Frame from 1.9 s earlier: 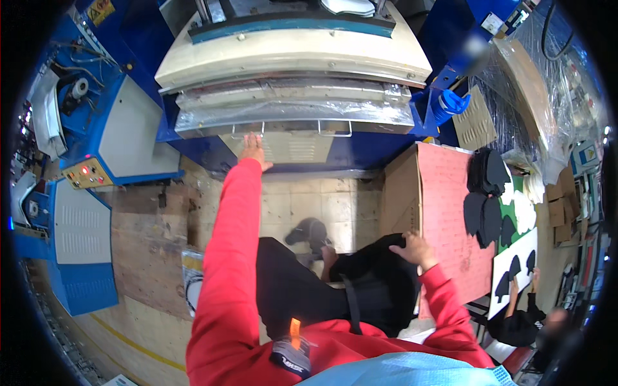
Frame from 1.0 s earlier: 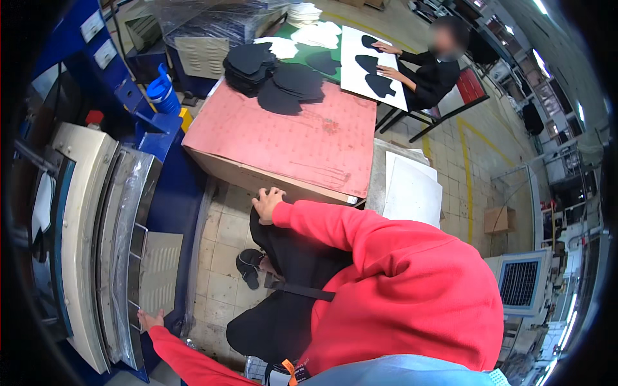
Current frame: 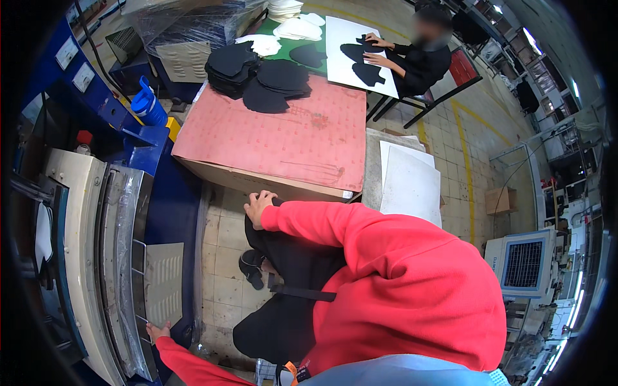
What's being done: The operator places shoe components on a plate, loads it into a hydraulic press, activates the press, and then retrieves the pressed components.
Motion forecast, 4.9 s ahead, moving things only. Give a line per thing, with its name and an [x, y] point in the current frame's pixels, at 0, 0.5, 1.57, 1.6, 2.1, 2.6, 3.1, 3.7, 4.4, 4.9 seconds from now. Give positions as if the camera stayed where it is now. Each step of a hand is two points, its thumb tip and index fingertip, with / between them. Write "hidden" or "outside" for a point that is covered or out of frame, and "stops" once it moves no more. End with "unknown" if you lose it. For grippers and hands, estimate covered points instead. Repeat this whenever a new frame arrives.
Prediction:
sliding metal press tray with handles: [124, 265] [124, 265] [124, 265] [124, 265] [124, 265] [124, 265] [124, 265] [124, 265] [152, 281] [165, 284]
left hand: [168, 323]/[146, 324] [168, 324]/[148, 325] [166, 328]/[145, 326] [167, 328]/[145, 326] [167, 325]/[145, 324] [168, 324]/[145, 323] [173, 322]/[152, 323] [183, 322]/[163, 325] [198, 323]/[179, 326] [208, 329]/[191, 333]
right hand: [249, 208]/[257, 200] [252, 216]/[253, 209] [248, 216]/[250, 210] [249, 216]/[249, 209] [244, 212]/[253, 203] [247, 211]/[250, 206] [256, 220]/[250, 201] [254, 219]/[249, 202] [244, 215]/[238, 194] [190, 277]/[190, 273]

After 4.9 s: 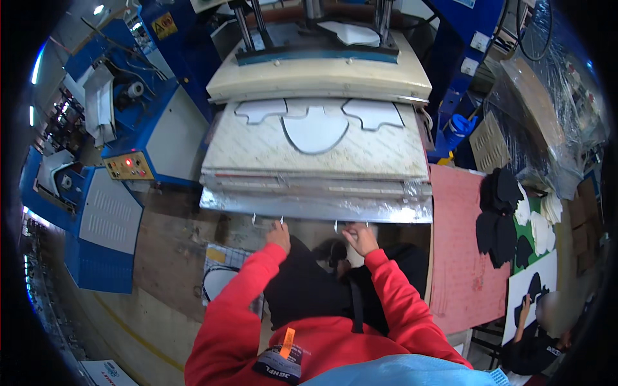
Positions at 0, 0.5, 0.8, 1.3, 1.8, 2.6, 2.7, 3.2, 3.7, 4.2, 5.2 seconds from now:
sliding metal press tray with handles: [315, 191] [314, 205] [321, 207] stops
white shoe piece with black edge: [261, 109] [261, 109] [261, 109] [258, 115] [308, 142] [289, 132] [287, 130] [292, 130] [375, 118] [367, 123] [384, 236]
white shoe piece with black edge: [315, 131] [315, 131] [315, 131] [315, 131] [315, 131] [306, 129] [306, 128] [315, 130] [398, 110] [395, 112] [431, 221]
white shoe piece with black edge: [373, 113] [373, 113] [373, 113] [373, 113] [373, 113] [373, 113] [373, 113] [373, 113] [373, 113] [380, 116] [398, 195]
left hand: [287, 242]/[279, 226] [302, 180]/[295, 176] [269, 142]/[254, 135] [259, 131]/[257, 126] [316, 127]/[310, 115] [324, 137]/[324, 123] [322, 138]/[323, 126] [324, 131]/[328, 127] [366, 140]/[380, 134] [361, 145]/[371, 139] [332, 231]/[328, 206]
right hand: [346, 233]/[348, 231] [343, 240]/[349, 242] [342, 245]/[347, 248] [342, 242]/[345, 245] [343, 240]/[347, 244] [338, 241]/[341, 244] [339, 241]/[341, 243] [340, 241]/[341, 241] [339, 241]/[340, 243] [338, 241]/[341, 243] [403, 245]/[401, 237]

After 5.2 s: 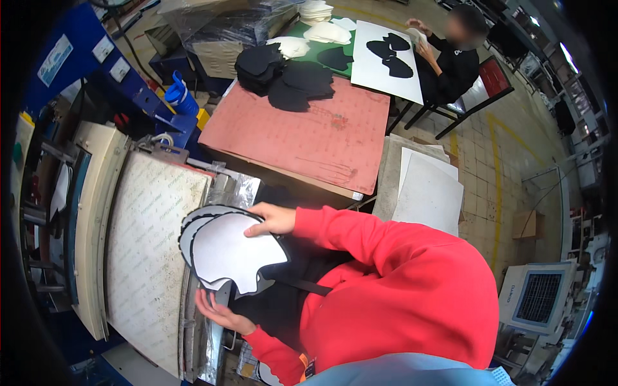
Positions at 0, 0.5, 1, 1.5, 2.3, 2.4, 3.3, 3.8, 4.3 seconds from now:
white shoe piece with black edge: [235, 251] [287, 281] [265, 279] [259, 271] [253, 254] [251, 256] [281, 268] [275, 248] [275, 277]
white shoe piece with black edge: [203, 236] [291, 254] [249, 259] [238, 238] [227, 217] [220, 215] [262, 241] [247, 243] [229, 245]
white shoe piece with black edge: [195, 227] [267, 274] [226, 278] [215, 253] [246, 204] [243, 203] [244, 254] [228, 266] [209, 282]
left hand: [219, 303]/[198, 293] [277, 300]/[274, 274] [278, 286]/[285, 273] [282, 288]/[279, 279] [266, 284]/[269, 283] [260, 285]/[265, 287] [305, 288]/[327, 298] [289, 281]/[304, 276] [300, 322]/[313, 313]
right hand: [248, 234]/[242, 228] [276, 245]/[259, 248] [265, 251]/[253, 244] [266, 241]/[259, 234] [269, 222]/[260, 208] [269, 222]/[262, 211] [272, 230]/[276, 221] [273, 226]/[264, 220] [241, 268]/[202, 263]

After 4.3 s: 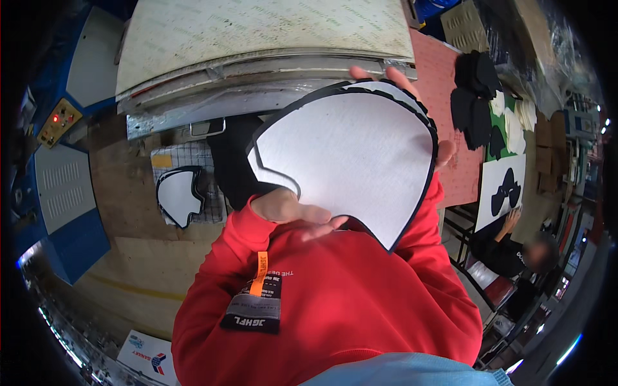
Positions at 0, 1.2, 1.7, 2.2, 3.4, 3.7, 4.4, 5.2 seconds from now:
white shoe piece with black edge: [348, 159] [361, 170] [349, 159] [265, 149] [167, 202] [181, 206] hidden hidden
cream board with green print: [261, 27] [261, 27] [261, 27] [261, 27] [261, 27] [261, 27] outside [543, 98]
left hand: [329, 218]/[336, 225] [354, 192]/[362, 187] [340, 183]/[330, 199] [263, 173]/[263, 176] [195, 176]/[198, 182] [131, 91]/[117, 88] [159, 50]/[169, 47] [156, 39]/[206, 23]
right hand: [463, 153]/[390, 73] [443, 133]/[394, 113] [384, 136]/[380, 120] [320, 123]/[315, 116] [330, 123]/[321, 128] [366, 143]/[356, 143] [348, 125]/[331, 131] [449, 103]/[412, 71]

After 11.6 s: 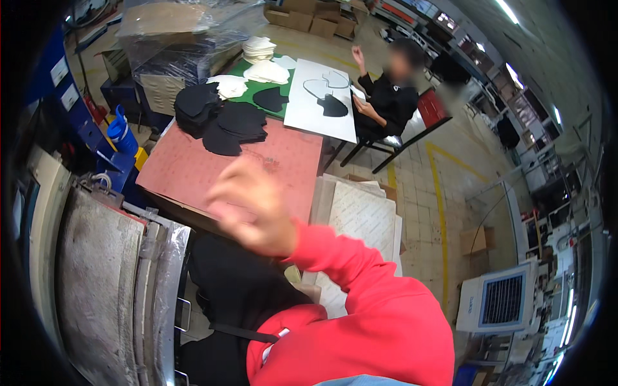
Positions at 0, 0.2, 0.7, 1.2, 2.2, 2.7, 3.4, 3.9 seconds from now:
left hand: outside/[117, 376] [205, 323]/[197, 308] [204, 308]/[208, 310] [209, 311]/[216, 317] [205, 309]/[207, 309] [215, 310]/[214, 309] [211, 311]/[211, 311] [206, 313]/[206, 314]
right hand: [226, 224]/[225, 211] [227, 284]/[216, 261] [210, 269]/[200, 249] [213, 318]/[209, 311] [208, 313]/[207, 307] stops

